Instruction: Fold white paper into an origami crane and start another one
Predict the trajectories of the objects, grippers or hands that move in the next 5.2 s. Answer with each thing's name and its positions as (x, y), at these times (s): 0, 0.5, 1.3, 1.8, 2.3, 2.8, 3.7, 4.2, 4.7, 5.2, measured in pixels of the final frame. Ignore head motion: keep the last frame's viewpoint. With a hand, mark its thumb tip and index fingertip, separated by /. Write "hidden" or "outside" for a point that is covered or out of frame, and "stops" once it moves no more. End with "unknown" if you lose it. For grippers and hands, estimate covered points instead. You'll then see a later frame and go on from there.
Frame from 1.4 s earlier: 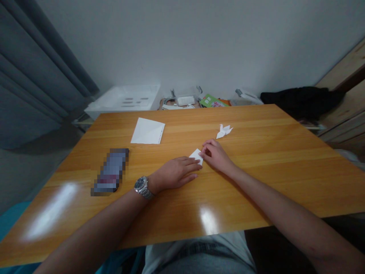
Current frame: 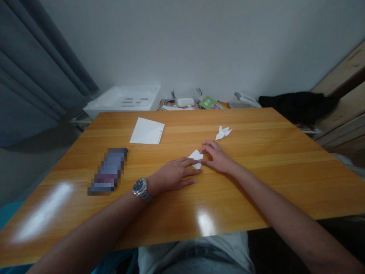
left hand: (195, 182)/(203, 173) (195, 179)/(202, 170) (194, 180)/(202, 170) (194, 182)/(202, 171) (195, 176)/(200, 164) (192, 169)/(194, 157) (193, 169)/(193, 159) (190, 159)/(190, 159) (189, 157)/(188, 159) (192, 164)/(196, 161)
right hand: (200, 161)/(201, 154) (201, 158)/(195, 148) (201, 152)/(198, 147) (201, 154)/(198, 147) (199, 158)/(199, 149) (201, 165)/(196, 158) (198, 162)/(195, 161) (197, 161)/(195, 163) (197, 160)/(195, 161) (198, 158)/(195, 159)

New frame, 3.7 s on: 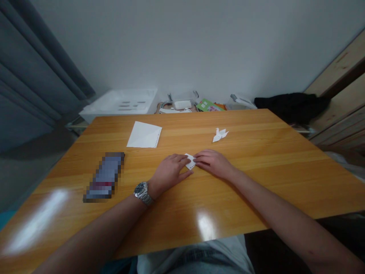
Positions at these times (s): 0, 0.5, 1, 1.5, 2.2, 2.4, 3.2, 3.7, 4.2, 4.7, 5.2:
left hand: (192, 172)/(192, 162) (189, 162)/(189, 162) (187, 160)/(186, 163) (191, 167)/(194, 164) (192, 177)/(193, 162) stops
right hand: (197, 164)/(194, 164) (196, 164)/(193, 166) (195, 162)/(194, 164) (196, 161)/(193, 162) (200, 162)/(194, 156) (200, 163)/(194, 156) (200, 163)/(194, 155) (201, 161)/(194, 154) (200, 167)/(191, 158) (200, 166)/(191, 157) (202, 160)/(193, 150)

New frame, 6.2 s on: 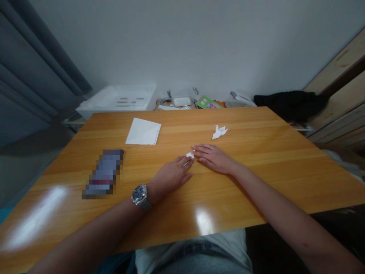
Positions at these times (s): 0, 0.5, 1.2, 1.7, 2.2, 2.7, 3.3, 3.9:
right hand: (199, 160)/(190, 153) (199, 161)/(190, 154) (199, 165)/(190, 153) (197, 158)/(192, 145) (196, 168)/(189, 152) (195, 168)/(189, 152) (192, 173)/(188, 152) (193, 172)/(187, 153)

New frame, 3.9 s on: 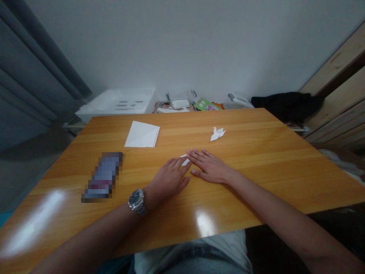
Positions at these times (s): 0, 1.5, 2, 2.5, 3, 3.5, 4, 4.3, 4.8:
left hand: (190, 178)/(193, 162) (187, 168)/(187, 159) (185, 165)/(184, 157) (185, 163)/(183, 158) (184, 158)/(183, 154) (186, 159)/(183, 158) (184, 158)/(183, 155) (184, 158)/(184, 157) (181, 155)/(182, 150)
right hand: (192, 174)/(186, 155) (189, 159)/(190, 153) (188, 162)/(190, 154) (188, 161)/(189, 155) (188, 157)/(189, 156) (187, 158)/(189, 159) (188, 157)/(188, 158) (190, 154)/(187, 155) (188, 157)/(188, 159)

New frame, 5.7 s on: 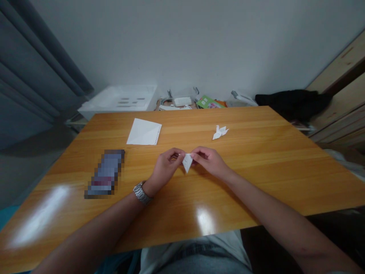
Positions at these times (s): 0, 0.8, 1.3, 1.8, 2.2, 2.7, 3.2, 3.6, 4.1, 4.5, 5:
left hand: (186, 155)/(186, 157) (185, 154)/(185, 157) (187, 157)/(186, 158) (190, 160)/(187, 158) (186, 156)/(185, 156) (187, 157)/(187, 155) (187, 164)/(187, 157) (186, 166)/(192, 160) (185, 165)/(190, 158) (186, 164)/(190, 155) (186, 158)/(186, 156)

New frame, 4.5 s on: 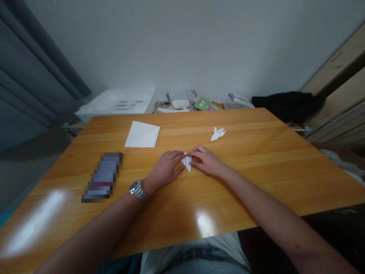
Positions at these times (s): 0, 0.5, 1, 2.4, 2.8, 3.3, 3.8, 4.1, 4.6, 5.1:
left hand: (184, 167)/(188, 157) (184, 161)/(184, 158) (182, 164)/(185, 158) (186, 172)/(189, 169) (186, 172)/(188, 168) (184, 170)/(187, 168) (186, 171)/(189, 170) (185, 170)/(183, 171) (184, 169)/(183, 170) (185, 170)/(186, 170)
right hand: (190, 163)/(186, 157) (190, 163)/(186, 158) (190, 159)/(191, 159) (192, 163)/(190, 163) (192, 163)/(190, 163) (192, 174)/(188, 166) (193, 168)/(188, 169) (191, 167)/(188, 168) stops

